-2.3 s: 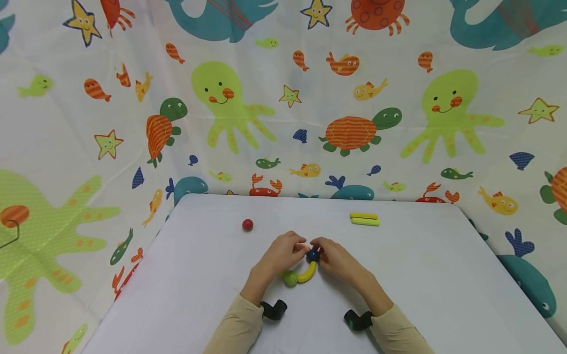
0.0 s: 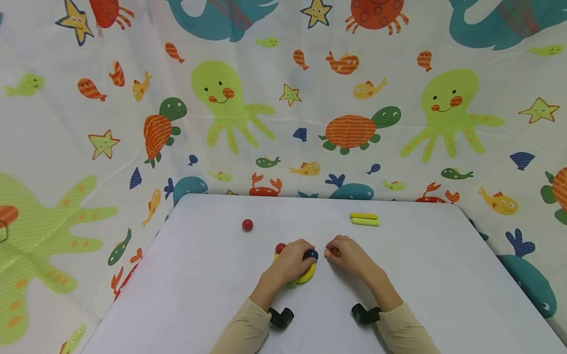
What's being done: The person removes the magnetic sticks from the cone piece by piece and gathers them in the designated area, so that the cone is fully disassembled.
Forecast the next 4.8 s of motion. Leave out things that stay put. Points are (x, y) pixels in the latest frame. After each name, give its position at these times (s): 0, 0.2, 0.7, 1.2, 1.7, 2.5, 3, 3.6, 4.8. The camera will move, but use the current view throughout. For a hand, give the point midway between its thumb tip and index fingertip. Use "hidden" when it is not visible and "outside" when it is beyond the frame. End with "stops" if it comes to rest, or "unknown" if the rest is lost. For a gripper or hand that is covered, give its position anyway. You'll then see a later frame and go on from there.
straight pink stick: (330, 254) (332, 253) (335, 255) (349, 238) (357, 230) (360, 227) (360, 226) (360, 225) (368, 226)
left hand: (311, 256) (311, 256) (311, 257) (311, 257) (311, 257) (311, 258) (311, 257) (311, 257) (284, 244)
right hand: (321, 255) (323, 255) (329, 257) (344, 240) (355, 231) (358, 229) (357, 228) (358, 227) (326, 236)

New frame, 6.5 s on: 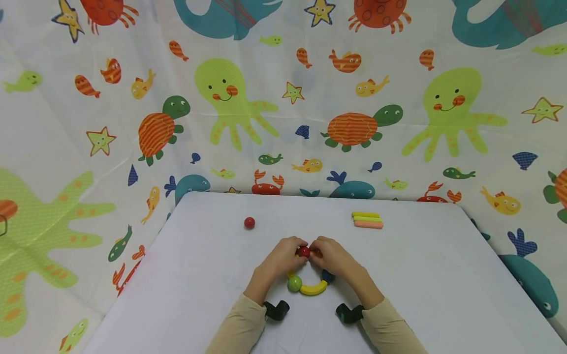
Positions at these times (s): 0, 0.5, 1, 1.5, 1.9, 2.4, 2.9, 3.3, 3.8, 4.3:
blue ball: (328, 275) (327, 275) (328, 276) (329, 270) (326, 261) (325, 254) (322, 249) stops
curved yellow stick: (314, 290) (314, 290) (314, 289) (313, 282) (311, 274) (310, 257) (307, 248) stops
green ball: (295, 283) (295, 283) (295, 281) (295, 273) (293, 266) (293, 258) (291, 252) (292, 252) (292, 252) hidden
curved yellow stick: (291, 274) (291, 274) (291, 273) (284, 265) (280, 260) (278, 258) (276, 255) stops
red ball: (304, 253) (304, 253) (299, 249) (284, 243) (276, 240) (268, 240) stops
left hand: (303, 253) (303, 254) (298, 250) (283, 244) (273, 241) (265, 242) (260, 242) (264, 235) (290, 233) (311, 243)
right hand: (305, 256) (305, 256) (308, 255) (319, 249) (329, 244) (336, 243) (337, 242) (337, 239) (333, 236) (325, 247)

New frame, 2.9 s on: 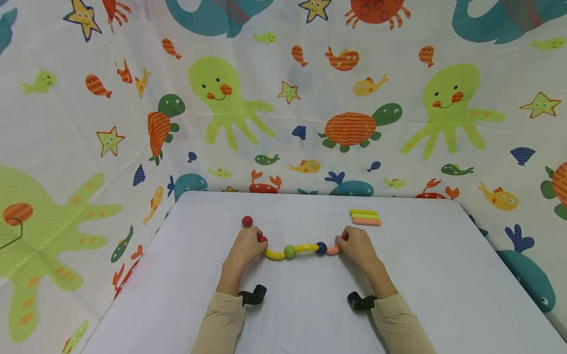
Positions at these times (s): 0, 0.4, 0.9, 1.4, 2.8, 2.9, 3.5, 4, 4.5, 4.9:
curved yellow stick: (306, 248) (306, 248) (306, 248) (306, 248) (317, 250) stops
left hand: (258, 242) (262, 235) (288, 233) (310, 243) (319, 250) stops
right hand: (335, 241) (336, 238) (332, 236) (324, 246) (324, 253) (324, 253) (329, 250) stops

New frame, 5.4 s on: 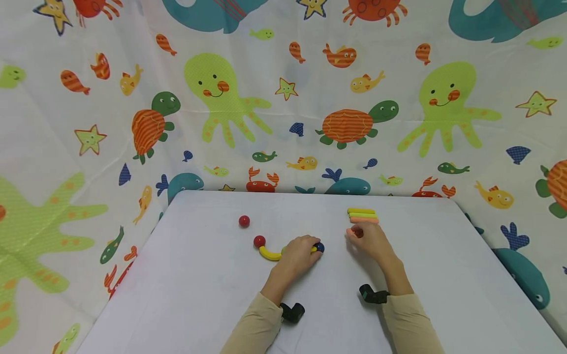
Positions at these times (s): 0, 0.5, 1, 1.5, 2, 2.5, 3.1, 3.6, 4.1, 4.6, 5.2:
curved pink stick: (352, 233) (368, 230) (381, 230) (387, 232) hidden hidden (389, 237) stops
right hand: (345, 234) (363, 228) (377, 230) (384, 233) (384, 230) (369, 223) (330, 234) (314, 250) (312, 251) (316, 250) (317, 248)

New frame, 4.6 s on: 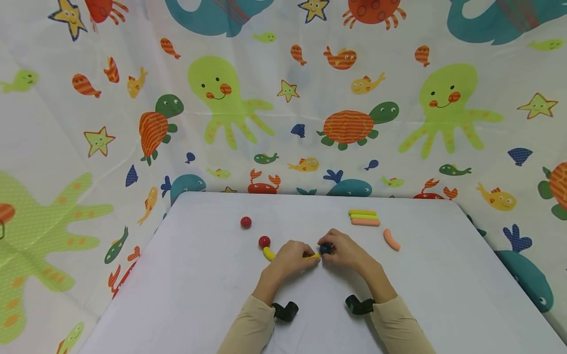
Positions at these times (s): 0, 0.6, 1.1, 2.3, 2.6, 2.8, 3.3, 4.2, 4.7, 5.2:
blue ball: (325, 249) (326, 248) (334, 234) (389, 211) (392, 216) stops
left hand: (312, 261) (312, 261) (311, 263) (311, 263) (311, 263) (311, 263) (311, 263) (311, 262) (310, 256) (293, 249)
right hand: (317, 252) (318, 250) (326, 235) (382, 212) (387, 216) (389, 218) (390, 218) (391, 213) (374, 210) (349, 219)

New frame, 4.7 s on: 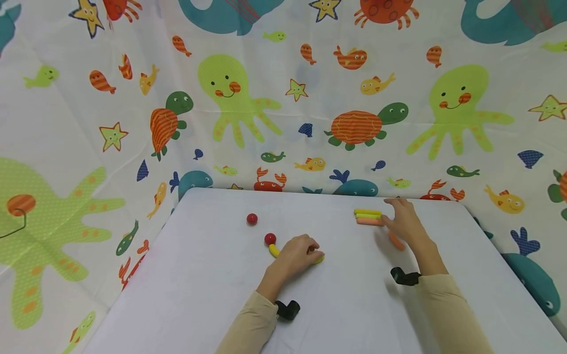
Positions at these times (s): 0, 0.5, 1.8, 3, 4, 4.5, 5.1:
curved yellow stick: (318, 259) (313, 259) (312, 258) (317, 260) (324, 257) (326, 250) (346, 238)
left hand: (315, 254) (300, 247) (298, 258) stops
right hand: (380, 210) (356, 218) (305, 261) (307, 263) (317, 260) (320, 253) (340, 241)

